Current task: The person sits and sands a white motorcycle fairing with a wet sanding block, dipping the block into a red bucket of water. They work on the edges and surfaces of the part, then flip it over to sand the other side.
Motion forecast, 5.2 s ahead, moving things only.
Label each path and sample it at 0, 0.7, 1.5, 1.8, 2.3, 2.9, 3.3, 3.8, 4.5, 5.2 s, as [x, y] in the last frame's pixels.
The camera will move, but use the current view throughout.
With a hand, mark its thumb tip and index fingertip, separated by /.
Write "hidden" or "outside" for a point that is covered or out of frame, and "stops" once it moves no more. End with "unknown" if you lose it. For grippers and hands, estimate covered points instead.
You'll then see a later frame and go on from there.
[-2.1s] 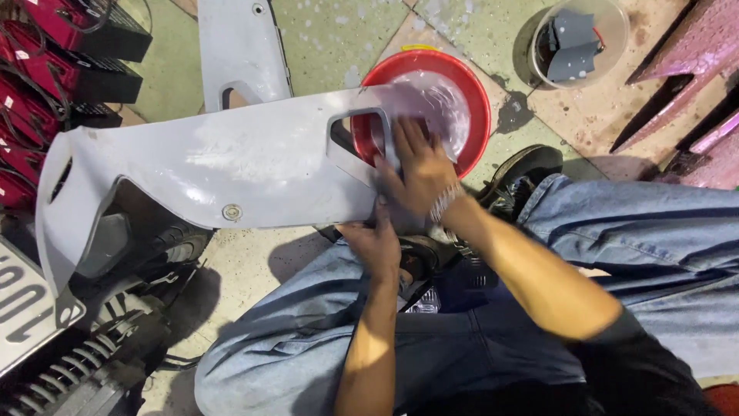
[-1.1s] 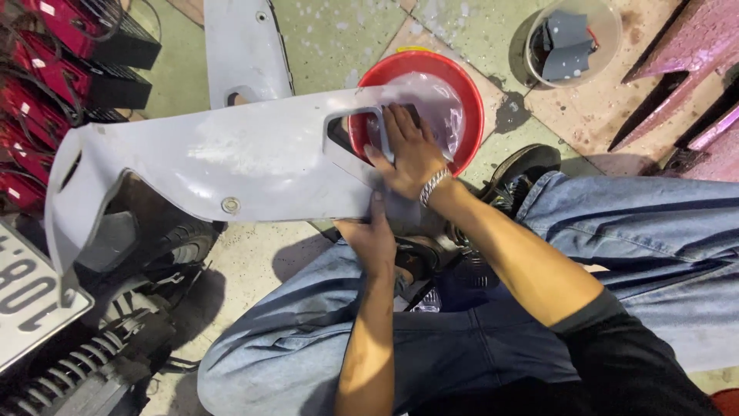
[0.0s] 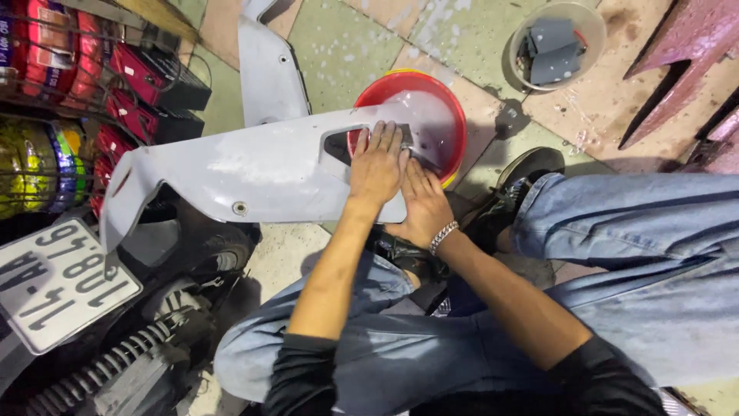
dark sandpaper piece: [401, 135] [397, 149] [399, 156] [390, 139] [394, 140] [412, 118] [405, 134] [397, 156] [390, 171] [416, 165]
left hand: [408, 152]/[401, 130] [410, 171]/[395, 150] [410, 172]/[396, 153] [403, 152]/[388, 135] [398, 164]/[390, 140] [409, 122]/[409, 127] [427, 111]/[427, 117] [403, 179]/[403, 154] [394, 184]/[391, 167] [308, 219]/[273, 244]
right hand: [388, 229]/[401, 172] [388, 223]/[405, 182] [387, 215]/[406, 189] [386, 224]/[404, 188] [389, 222]/[402, 180] [388, 225]/[403, 182] [390, 223]/[408, 191] [387, 226]/[404, 182] [386, 231]/[403, 175] [410, 169]/[415, 163]

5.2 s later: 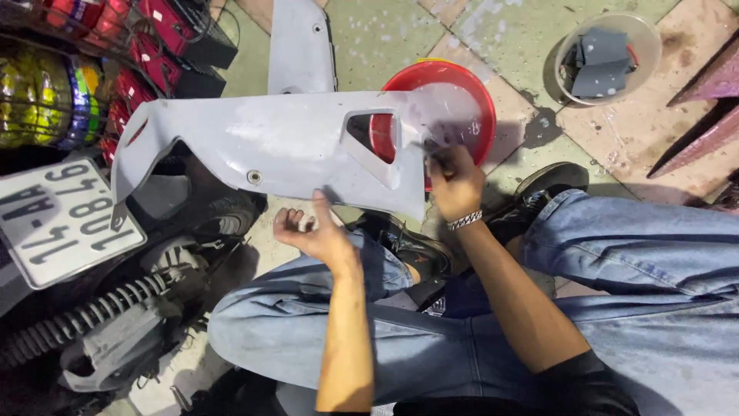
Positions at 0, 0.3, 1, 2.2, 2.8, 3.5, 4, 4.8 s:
white motorcycle fairing: [283, 141] [267, 144] [299, 153] [306, 169] [315, 173] [312, 168] stops
dark sandpaper piece: [439, 157] [466, 140] [455, 141] [406, 139] [449, 122] [455, 125] [395, 125] [364, 103]
left hand: [321, 195]/[282, 214] [305, 176]/[303, 179] [316, 187]/[313, 182] [391, 148]/[362, 109] [401, 149]/[349, 139] [401, 152]/[347, 139] [406, 152]/[345, 137] [392, 163]/[354, 136]
right hand: [432, 160]/[439, 156] [466, 148]/[475, 140] [456, 140]/[452, 131] [408, 142]/[407, 145] [457, 126]/[456, 107] [462, 133]/[463, 129] [404, 151]/[392, 125] [361, 139]/[356, 107]

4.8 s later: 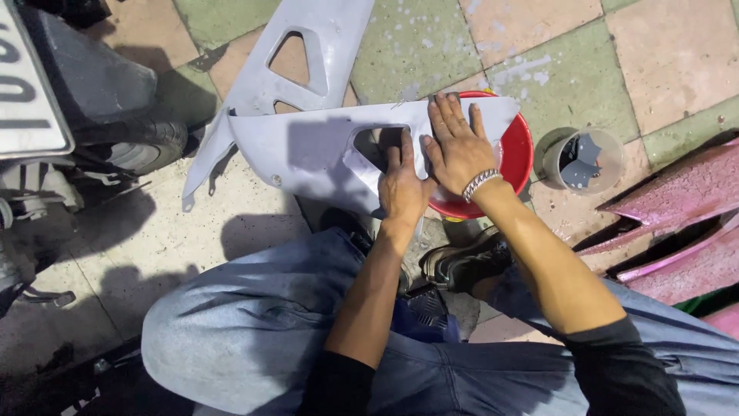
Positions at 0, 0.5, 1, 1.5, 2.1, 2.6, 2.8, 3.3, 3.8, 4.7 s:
white motorcycle fairing: [344, 141] [340, 147] [344, 133] [387, 97] [396, 98] [395, 99] [394, 99] [392, 99] stops
dark sandpaper piece: [446, 106] [438, 117] [473, 144] [514, 147] [487, 155] [496, 151] [503, 136] [486, 166] [490, 171] [513, 152]
left hand: [435, 176]/[406, 131] [434, 165]/[401, 145] [447, 180]/[421, 152] [470, 189]/[458, 153] [465, 183]/[465, 157] [469, 177]/[464, 156] [475, 187]/[463, 156] [468, 184]/[461, 158] [474, 191]/[459, 156] [473, 191]/[459, 157]
right hand: [425, 140]/[430, 104] [426, 155]/[431, 118] [450, 181]/[467, 139] [487, 177]/[512, 141] [465, 181]/[472, 147] [465, 171]/[482, 140] [482, 159]/[498, 127] [469, 183]/[491, 146] [483, 184]/[488, 177] [496, 147]/[513, 145]

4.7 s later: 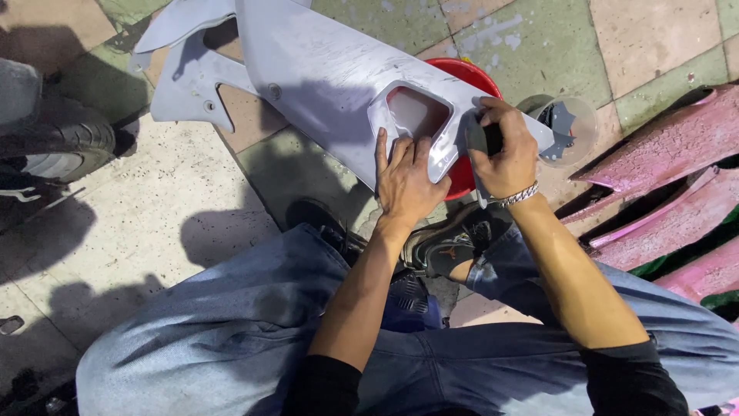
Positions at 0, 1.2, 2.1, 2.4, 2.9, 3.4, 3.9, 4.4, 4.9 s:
dark sandpaper piece: [485, 135] [488, 131] [486, 127] [473, 129] [466, 115] [464, 109] [460, 120] [455, 123] [452, 127]
right hand: [467, 130]/[485, 128] [476, 120]/[485, 123] [466, 129]/[476, 120] [460, 120]/[459, 112] [457, 117]/[458, 108] [459, 119]/[458, 111] [453, 136]/[452, 126] [451, 127]/[451, 119] [445, 146]/[444, 136]

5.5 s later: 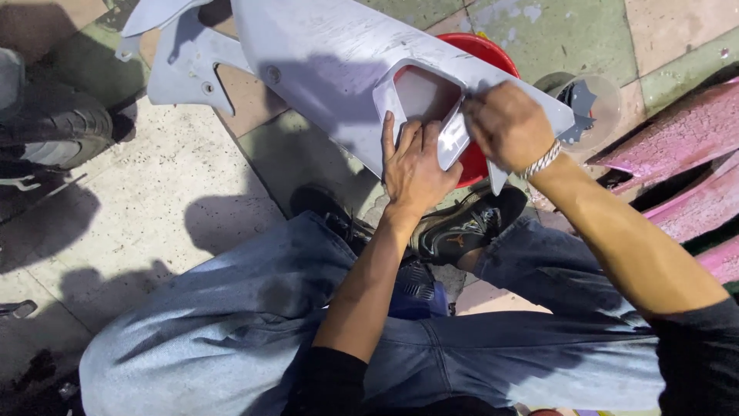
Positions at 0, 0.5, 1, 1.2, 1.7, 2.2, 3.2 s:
dark sandpaper piece: [472, 102] [462, 117] [452, 121] [469, 102] [475, 88] [466, 105] [460, 117]
right hand: [464, 121]/[468, 110] [456, 132]/[464, 135] [449, 141]/[452, 134] [463, 117]/[471, 111] [468, 103]/[471, 100] [462, 126]/[468, 123] [451, 127]/[465, 128]

